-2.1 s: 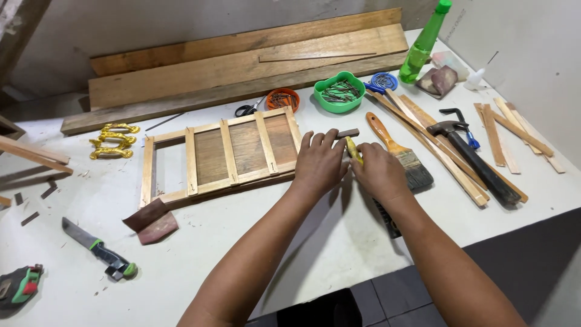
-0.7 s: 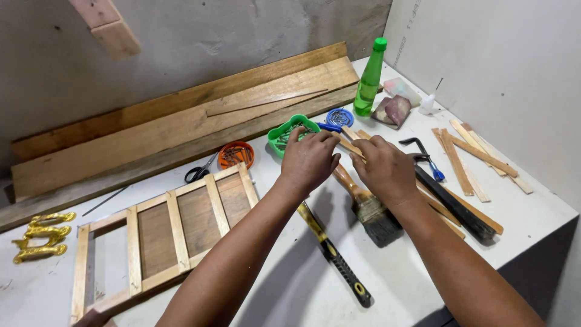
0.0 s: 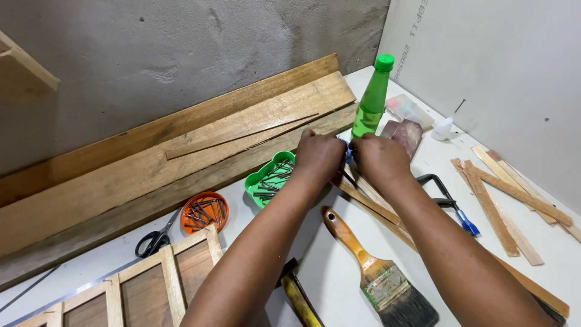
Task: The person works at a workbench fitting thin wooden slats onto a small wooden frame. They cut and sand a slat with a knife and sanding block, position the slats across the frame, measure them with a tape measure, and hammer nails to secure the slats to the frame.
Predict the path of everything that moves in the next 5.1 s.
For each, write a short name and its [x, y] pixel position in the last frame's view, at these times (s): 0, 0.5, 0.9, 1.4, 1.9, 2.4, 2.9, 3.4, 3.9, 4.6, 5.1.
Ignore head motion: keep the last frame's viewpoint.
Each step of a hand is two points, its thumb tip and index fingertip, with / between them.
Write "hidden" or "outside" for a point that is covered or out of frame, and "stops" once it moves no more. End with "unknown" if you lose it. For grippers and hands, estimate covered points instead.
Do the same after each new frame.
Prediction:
small metal nail: hidden hidden hidden hidden hidden [340, 139] [340, 139] [320, 182] [237, 246] [193, 242] [194, 245]
left hand: [336, 162]/[336, 160] [329, 157]/[329, 156] [333, 153]/[332, 155] [333, 150]/[333, 154] [341, 146]/[339, 144] [338, 140]/[336, 140] [337, 146]/[332, 142] [314, 190]/[308, 181] [232, 252]/[229, 242] [186, 251]/[184, 219] [194, 262]/[190, 229]
right hand: [361, 155]/[354, 150] [348, 155]/[350, 152] [346, 154]/[350, 150] [352, 154]/[348, 150] [350, 148]/[355, 145] [346, 140]/[345, 143] [345, 141]/[345, 141] [327, 182]/[324, 184] [240, 249]/[245, 247] [196, 237]/[203, 234] [193, 237]/[197, 230]

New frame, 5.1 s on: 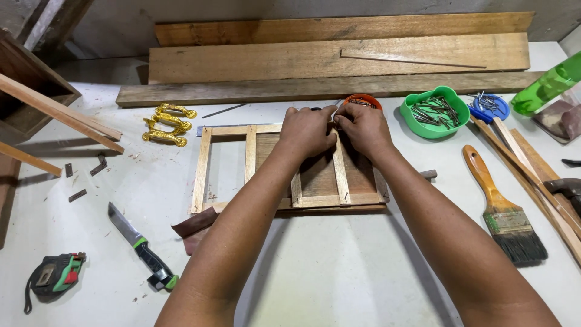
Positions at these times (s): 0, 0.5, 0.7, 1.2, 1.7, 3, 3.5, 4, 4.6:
hammer with yellow and black handle: [426, 176] [426, 176] [426, 176] [426, 176] [426, 176] [420, 176] [377, 140] [370, 137] [373, 124]
left hand: [331, 138]/[334, 111] [332, 139]/[332, 105] [332, 137]/[331, 106] [333, 139]/[333, 110] [372, 145]/[371, 122] [418, 185]/[419, 161] [343, 142]/[331, 114] [348, 142]/[333, 120] [348, 144]/[332, 120]
right hand: [337, 117]/[339, 114] [334, 121]/[338, 117] [333, 122]/[338, 118] [335, 126]/[338, 114] [387, 135]/[390, 126] [419, 189]/[427, 165] [378, 149]/[379, 129] [374, 144]/[375, 126] [378, 137]/[380, 114]

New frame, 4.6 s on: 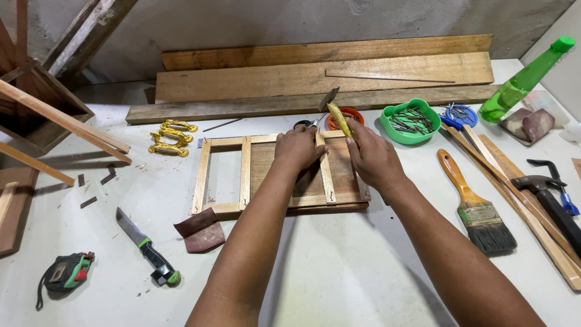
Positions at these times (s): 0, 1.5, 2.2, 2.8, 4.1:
hammer with yellow and black handle: [346, 130] [344, 128] [339, 141] [341, 143] [405, 194]
left hand: [328, 150]/[314, 130] [328, 151]/[316, 131] [327, 151]/[315, 133] [325, 151]/[314, 133] [385, 214]/[380, 189]
right hand: [348, 138]/[349, 119] [347, 140]/[348, 118] [348, 157]/[346, 135] [346, 153]/[345, 139] [394, 201]/[403, 183]

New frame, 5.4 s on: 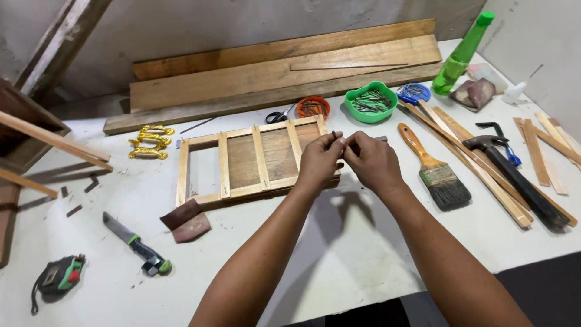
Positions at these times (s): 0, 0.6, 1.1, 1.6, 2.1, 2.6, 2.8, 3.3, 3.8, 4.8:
hammer with yellow and black handle: [380, 140] [384, 153] [350, 166] [338, 169] [339, 145] [327, 146] [326, 145] [339, 146] [341, 178] [338, 177]
left hand: [342, 141]/[342, 134] [309, 141]/[311, 133] [310, 159]/[312, 154] [308, 162]/[314, 153] [310, 143]/[312, 131] [310, 141]/[312, 130] [311, 139]/[312, 130] [314, 137]/[317, 130] [316, 167]/[318, 160] [314, 167]/[319, 158]
right hand: [344, 147]/[350, 146] [383, 159]/[386, 142] [340, 169]/[337, 151] [333, 171]/[320, 155] [332, 152]/[328, 133] [327, 149]/[318, 128] [326, 149]/[317, 128] [333, 153]/[332, 137] [342, 180]/[334, 160] [334, 181]/[321, 162]

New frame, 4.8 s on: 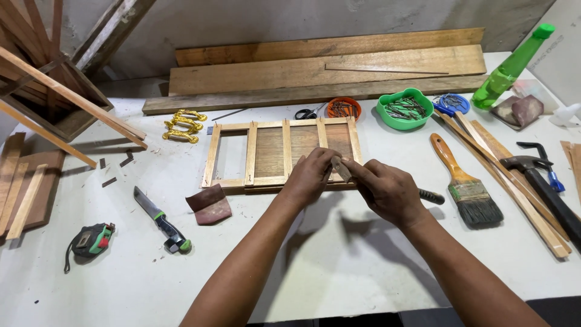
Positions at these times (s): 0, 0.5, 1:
hammer with yellow and black handle: [359, 175] [387, 161] [409, 176]
left hand: [334, 166]/[339, 157] [362, 148]/[362, 129] [389, 160]/[380, 145]
right hand: [353, 180]/[342, 159] [382, 163]/[387, 151] [401, 160]/[408, 150]

